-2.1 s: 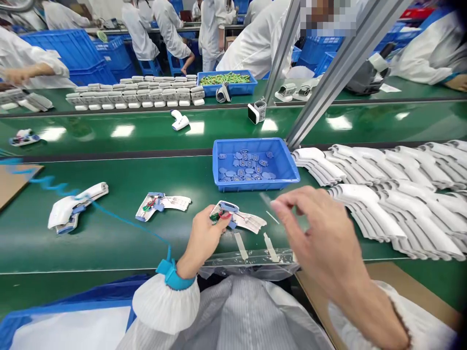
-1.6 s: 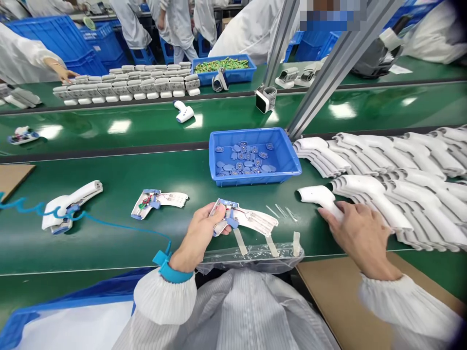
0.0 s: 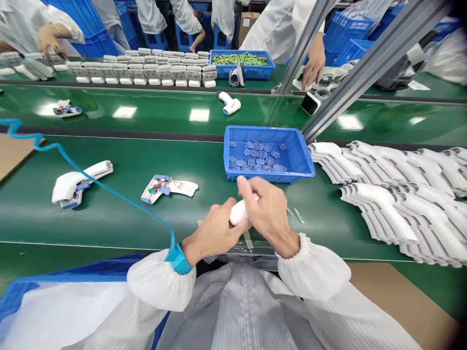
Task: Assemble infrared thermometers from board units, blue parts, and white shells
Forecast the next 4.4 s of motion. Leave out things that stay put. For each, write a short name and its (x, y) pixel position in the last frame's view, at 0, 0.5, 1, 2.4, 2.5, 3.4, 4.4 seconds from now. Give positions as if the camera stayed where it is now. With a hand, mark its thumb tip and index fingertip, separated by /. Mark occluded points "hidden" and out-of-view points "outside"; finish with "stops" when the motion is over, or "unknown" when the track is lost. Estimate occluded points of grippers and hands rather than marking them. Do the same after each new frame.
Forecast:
open thermometer board unit: (230, 205) (219, 207) hidden hidden hidden hidden hidden
white thermometer shell: (240, 210) (219, 210) (210, 196) (212, 205) (214, 205) (228, 190) (248, 217)
small blue cap: hidden hidden hidden hidden hidden (245, 179) (225, 209)
left hand: (251, 222)/(243, 219) (212, 218)/(209, 197) (220, 193)/(213, 200) (219, 193)/(217, 201) (221, 194)/(218, 202) (238, 191)/(236, 181) (230, 194)/(227, 215)
right hand: (245, 179)/(246, 202) (244, 160)/(240, 153) (233, 166)/(236, 162) (237, 151)/(240, 144) (232, 152)/(233, 145) (243, 180)/(241, 178) (252, 223)/(247, 216)

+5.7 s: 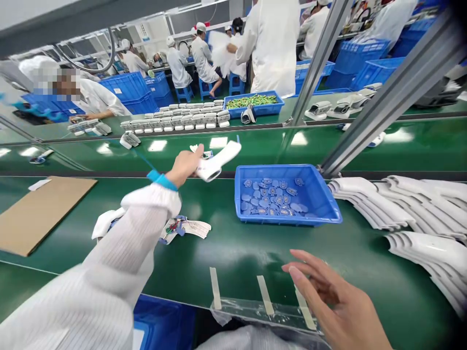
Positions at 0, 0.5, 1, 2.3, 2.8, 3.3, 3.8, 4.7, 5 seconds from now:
white thermometer shell: (217, 161) (309, 179) stops
open thermometer board unit: (202, 152) (209, 165) (221, 187) (278, 285) (258, 268) (276, 268) hidden hidden hidden
white thermometer shell: hidden hidden (456, 276) (459, 266) (296, 274) (270, 279) hidden hidden hidden
right hand: (298, 279)/(293, 256) (322, 264)/(320, 264) (322, 257)/(317, 248) outside (318, 288)/(318, 267) (280, 291)/(278, 292) (246, 243)/(258, 273) (263, 250)/(270, 287) (255, 252)/(266, 289)

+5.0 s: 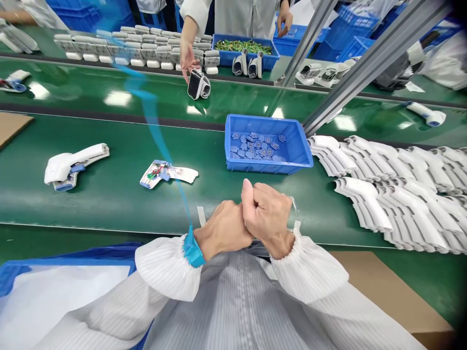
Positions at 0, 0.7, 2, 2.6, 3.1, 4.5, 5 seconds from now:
white thermometer shell: hidden (241, 202) (237, 173) (242, 189) (256, 183) (200, 173) (170, 63)
small blue cap: hidden hidden (252, 161) (256, 166) hidden (235, 171) hidden
open thermometer board unit: (15, 83) (15, 83) (15, 83) (15, 83) (15, 83) (15, 83) (96, 64)
left hand: (248, 220)/(250, 219) (250, 208)/(241, 206) (244, 179)/(243, 166) (252, 182)/(248, 183) (255, 190)/(248, 186) (192, 152)/(180, 168) unknown
right hand: (246, 177)/(252, 205) (246, 166)/(246, 189) (250, 160)/(245, 162) (261, 171)/(251, 162) (265, 181)/(254, 176) (270, 194)/(270, 176) unknown

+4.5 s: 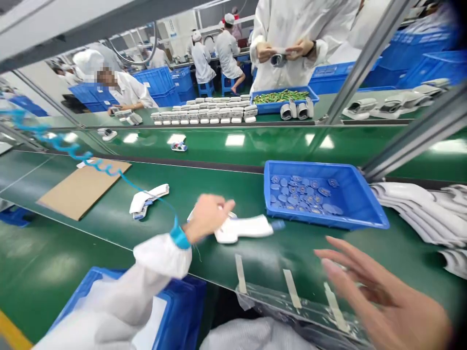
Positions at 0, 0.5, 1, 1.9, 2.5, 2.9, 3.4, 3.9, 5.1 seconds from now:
white thermometer shell: (243, 228) (321, 165) stops
open thermometer board unit: (178, 146) (189, 140) (197, 136) (360, 288) (380, 289) (355, 269) (356, 276) hidden hidden
white thermometer shell: hidden hidden hidden outside outside (310, 265) (316, 276) (291, 274) (276, 252)

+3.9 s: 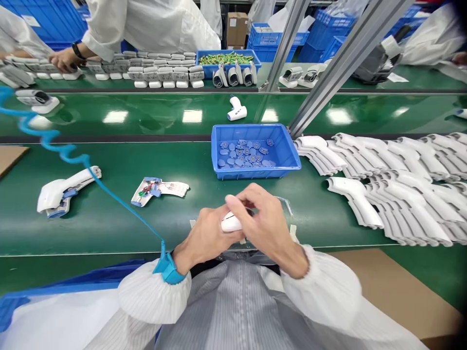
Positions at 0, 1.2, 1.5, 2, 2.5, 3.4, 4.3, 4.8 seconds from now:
white thermometer shell: (233, 222) (222, 208) (203, 186) (231, 190) (237, 193) (257, 207) (272, 233) (257, 235)
small blue cap: hidden hidden (240, 154) (245, 183) (250, 184) hidden hidden hidden
left hand: (244, 228)/(239, 223) (218, 213)/(218, 208) (212, 192)/(209, 188) (234, 197)/(231, 183) (240, 199)/(240, 184) (249, 214)/(245, 210) (243, 201)/(235, 223) unknown
right hand: (232, 200)/(237, 212) (236, 167)/(236, 160) (238, 156)/(240, 158) (245, 174)/(239, 176) (249, 190)/(239, 177) (263, 212)/(255, 201) (264, 238)/(257, 225) (258, 214)/(255, 237)

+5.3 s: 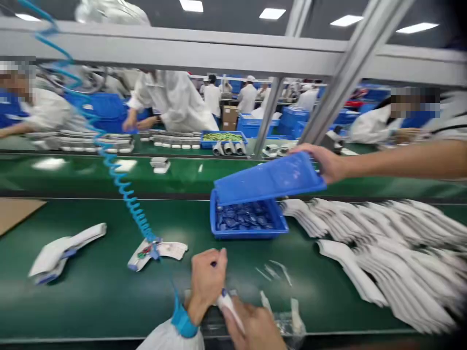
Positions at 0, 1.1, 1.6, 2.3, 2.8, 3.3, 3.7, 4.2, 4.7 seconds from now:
white thermometer shell: (228, 305) (239, 192) stops
open thermometer board unit: (156, 252) (164, 253) (223, 278) (241, 285) (227, 277) (231, 265) hidden hidden hidden
white thermometer shell: hidden hidden hidden (371, 267) (260, 273) (224, 274) (220, 279) (215, 285) (201, 263)
left hand: (222, 250)/(219, 276) (170, 254)/(158, 257) (233, 282)/(224, 280) (234, 274)/(233, 271) (234, 260)/(239, 267) (236, 285)/(229, 266) (220, 289)/(224, 292) (224, 293)/(222, 286) (189, 269)/(191, 263)
right hand: (221, 308)/(220, 309) (220, 280)/(214, 275) (235, 272)/(235, 284) (347, 267)/(359, 266) (275, 280)/(278, 267) (233, 267)/(229, 265) (209, 245)/(217, 273) (216, 246)/(216, 274) (234, 216)/(232, 213)

